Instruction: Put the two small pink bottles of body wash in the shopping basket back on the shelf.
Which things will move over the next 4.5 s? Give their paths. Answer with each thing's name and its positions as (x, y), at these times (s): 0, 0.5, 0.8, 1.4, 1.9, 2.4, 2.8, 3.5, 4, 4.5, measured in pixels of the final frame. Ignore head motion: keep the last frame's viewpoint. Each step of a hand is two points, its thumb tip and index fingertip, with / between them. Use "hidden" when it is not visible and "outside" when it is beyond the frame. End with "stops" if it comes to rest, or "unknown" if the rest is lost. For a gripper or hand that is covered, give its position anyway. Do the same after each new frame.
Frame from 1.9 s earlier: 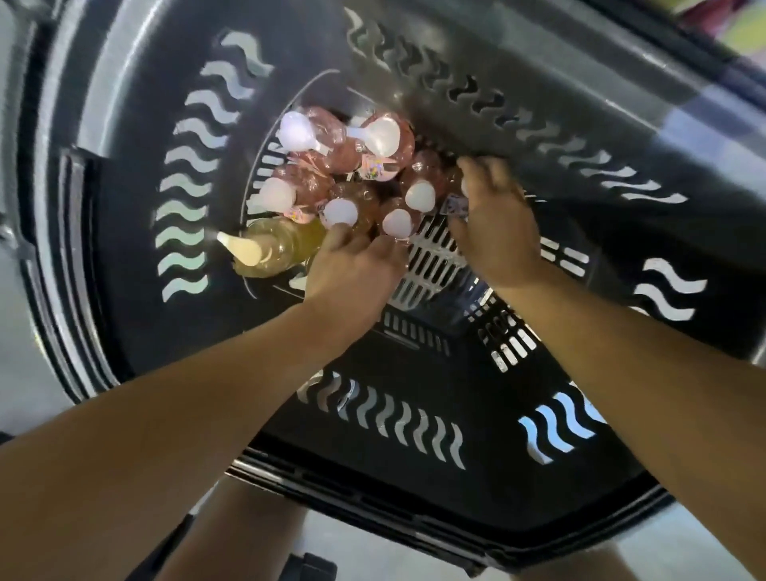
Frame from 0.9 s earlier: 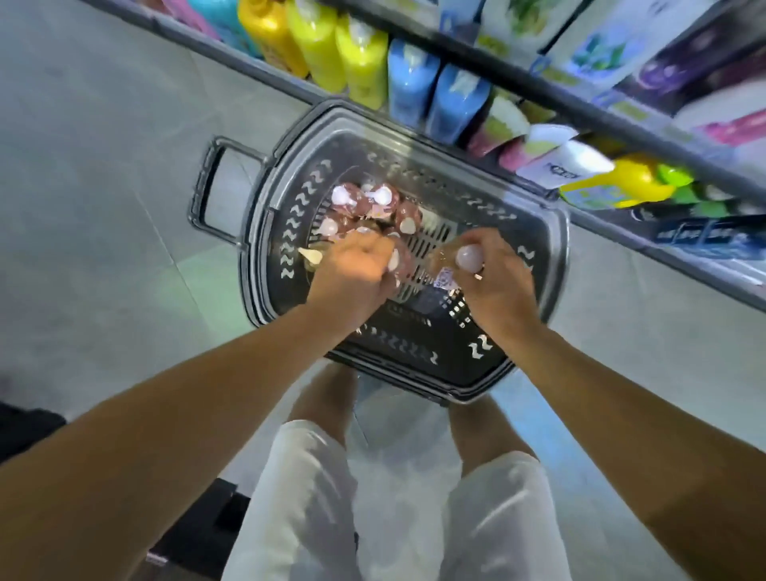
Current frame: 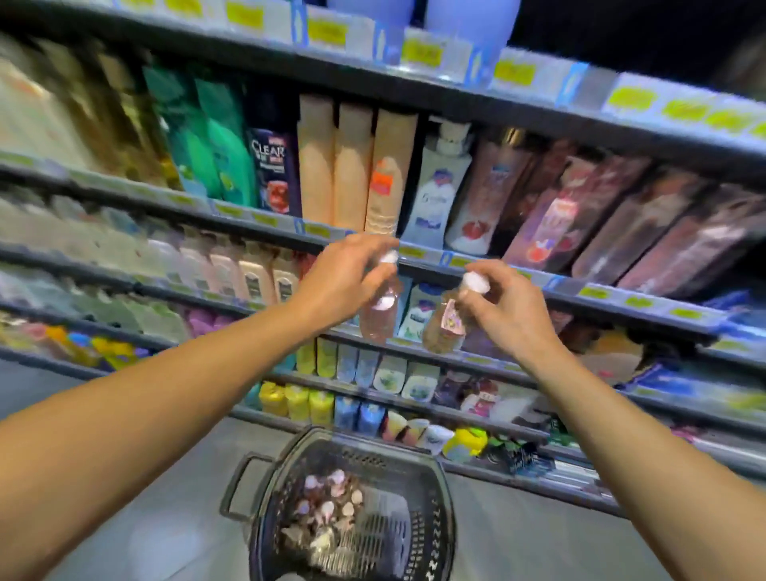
small amber-pink capped bottle: (451, 316) (625, 191) outside outside outside outside outside outside outside outside
small pink capped bottle: (379, 304) (491, 178) (594, 122) (732, 102) (730, 110) (721, 121) (724, 121) (724, 119) outside (760, 40)
left hand: (391, 262)/(394, 237) (532, 80)/(534, 67) outside outside outside outside outside outside outside outside
right hand: (462, 294)/(463, 274) (664, 118)/(661, 93) outside outside outside outside outside outside (751, 149)/outside (710, 188)/outside

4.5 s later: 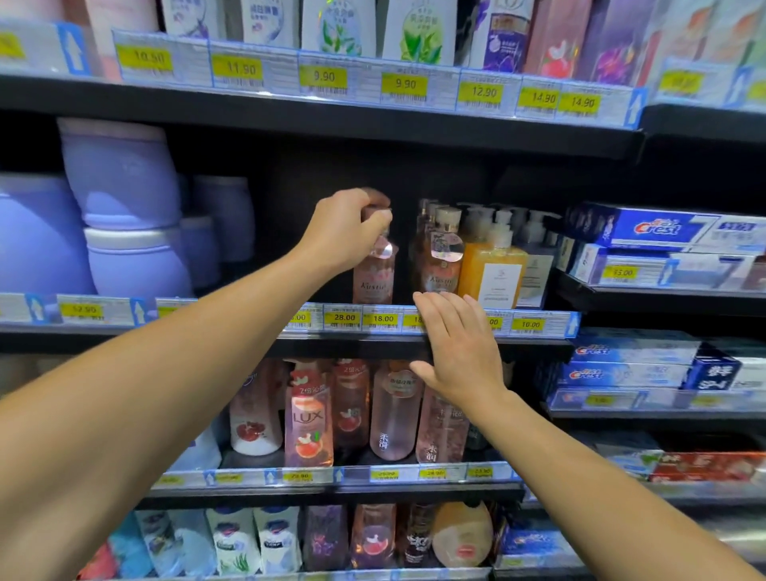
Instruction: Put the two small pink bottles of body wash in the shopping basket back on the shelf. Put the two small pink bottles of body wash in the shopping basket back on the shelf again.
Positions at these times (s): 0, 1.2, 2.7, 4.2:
small pink capped bottle: (375, 264) (395, 254) hidden hidden
left hand: (386, 206)/(386, 194) (403, 259)/(388, 195) (181, 574)/(186, 495) outside
right hand: (412, 368)/(424, 296) (413, 366)/(423, 296) outside/(249, 491) outside

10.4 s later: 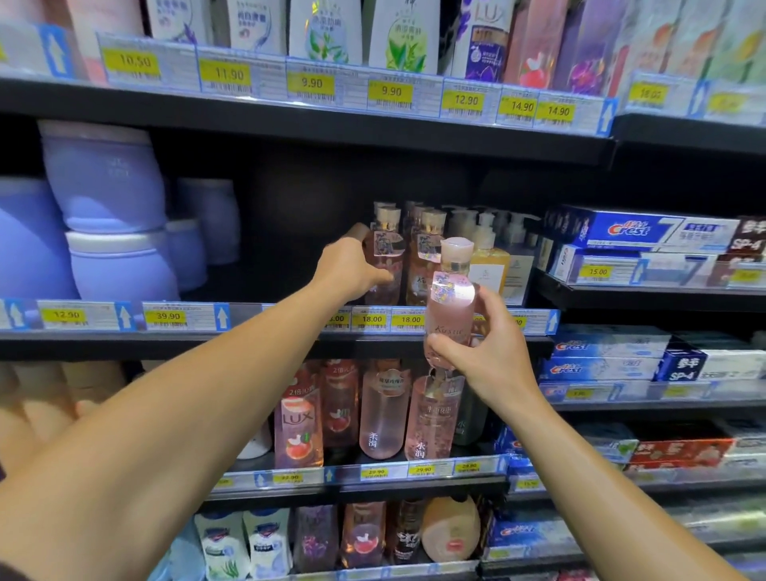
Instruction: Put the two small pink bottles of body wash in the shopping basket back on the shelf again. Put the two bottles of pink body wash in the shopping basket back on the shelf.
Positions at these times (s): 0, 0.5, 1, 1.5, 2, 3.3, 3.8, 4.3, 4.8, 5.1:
small pink capped bottle: (384, 258) (384, 256) (375, 238) (375, 238) (375, 238) (375, 238) hidden hidden hidden hidden
small pink capped bottle: (450, 307) (442, 312) (396, 283) (365, 238) (386, 259) stops
left hand: (392, 272)/(368, 238) (388, 271)/(371, 236) (398, 293)/(396, 256) (373, 256)/(363, 205) (389, 271)/(384, 247) (324, 349)/(315, 296) outside/(141, 561) outside outside outside
right hand: (429, 336)/(455, 286) (421, 343)/(445, 292) (376, 314)/(404, 259) (385, 332)/(407, 278) (401, 355)/(419, 302) (359, 401)/(375, 343) outside/(227, 535) outside outside outside

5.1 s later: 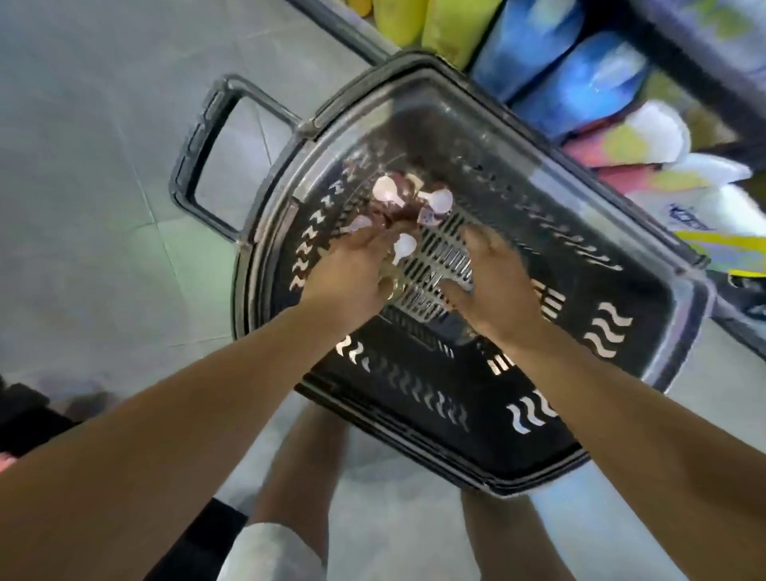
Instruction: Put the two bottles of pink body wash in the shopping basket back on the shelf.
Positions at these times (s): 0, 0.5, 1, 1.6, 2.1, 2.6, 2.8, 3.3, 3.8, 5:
pink pump bottle: (434, 206) (432, 207) (467, 239) hidden hidden hidden hidden hidden hidden hidden
left hand: (386, 275)/(394, 227) (406, 256)/(413, 226) (413, 244)/(409, 229) unknown
right hand: (441, 280)/(458, 228) (428, 213)/(436, 186) (468, 244)/(478, 222) unknown

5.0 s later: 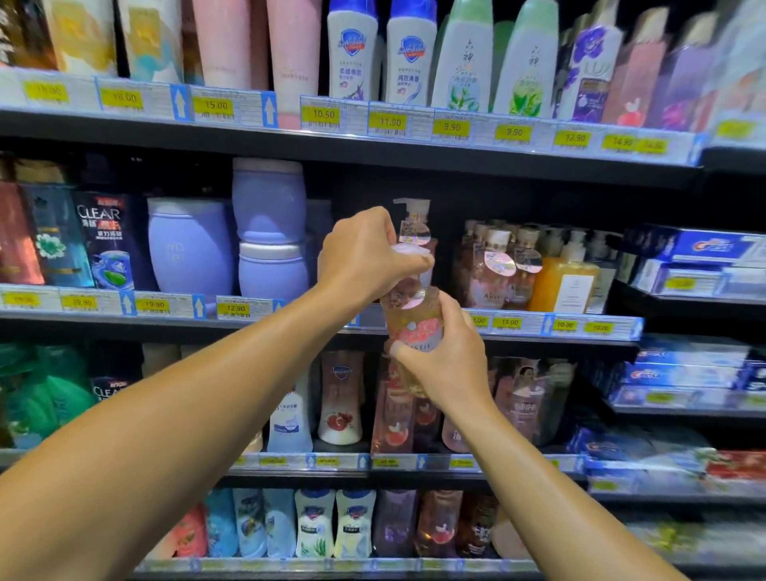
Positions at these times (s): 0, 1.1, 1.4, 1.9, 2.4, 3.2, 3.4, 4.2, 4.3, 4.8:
pink pump bottle: (415, 237) (432, 260) (434, 260) (444, 238) (444, 238) hidden hidden hidden hidden hidden
amber pump bottle: (415, 326) (505, 331) (505, 334) (466, 313) (441, 293) (439, 261) stops
left hand: (427, 254)/(389, 249) (434, 263)/(414, 237) (445, 261)/(416, 234) (449, 296)/(453, 271) (446, 301)/(446, 257) (447, 259)/(429, 239) (445, 254)/(429, 248) (435, 261)/(405, 238) (421, 275)/(403, 241) (297, 495)/(292, 445)
right hand: (389, 341)/(422, 290) (482, 344)/(506, 302) (482, 350)/(506, 308) (446, 325)/(469, 281) (427, 326)/(451, 269) (451, 365)/(457, 310) (450, 364)/(457, 310) (451, 364)/(456, 311) (441, 375)/(445, 322) (336, 518)/(339, 453)

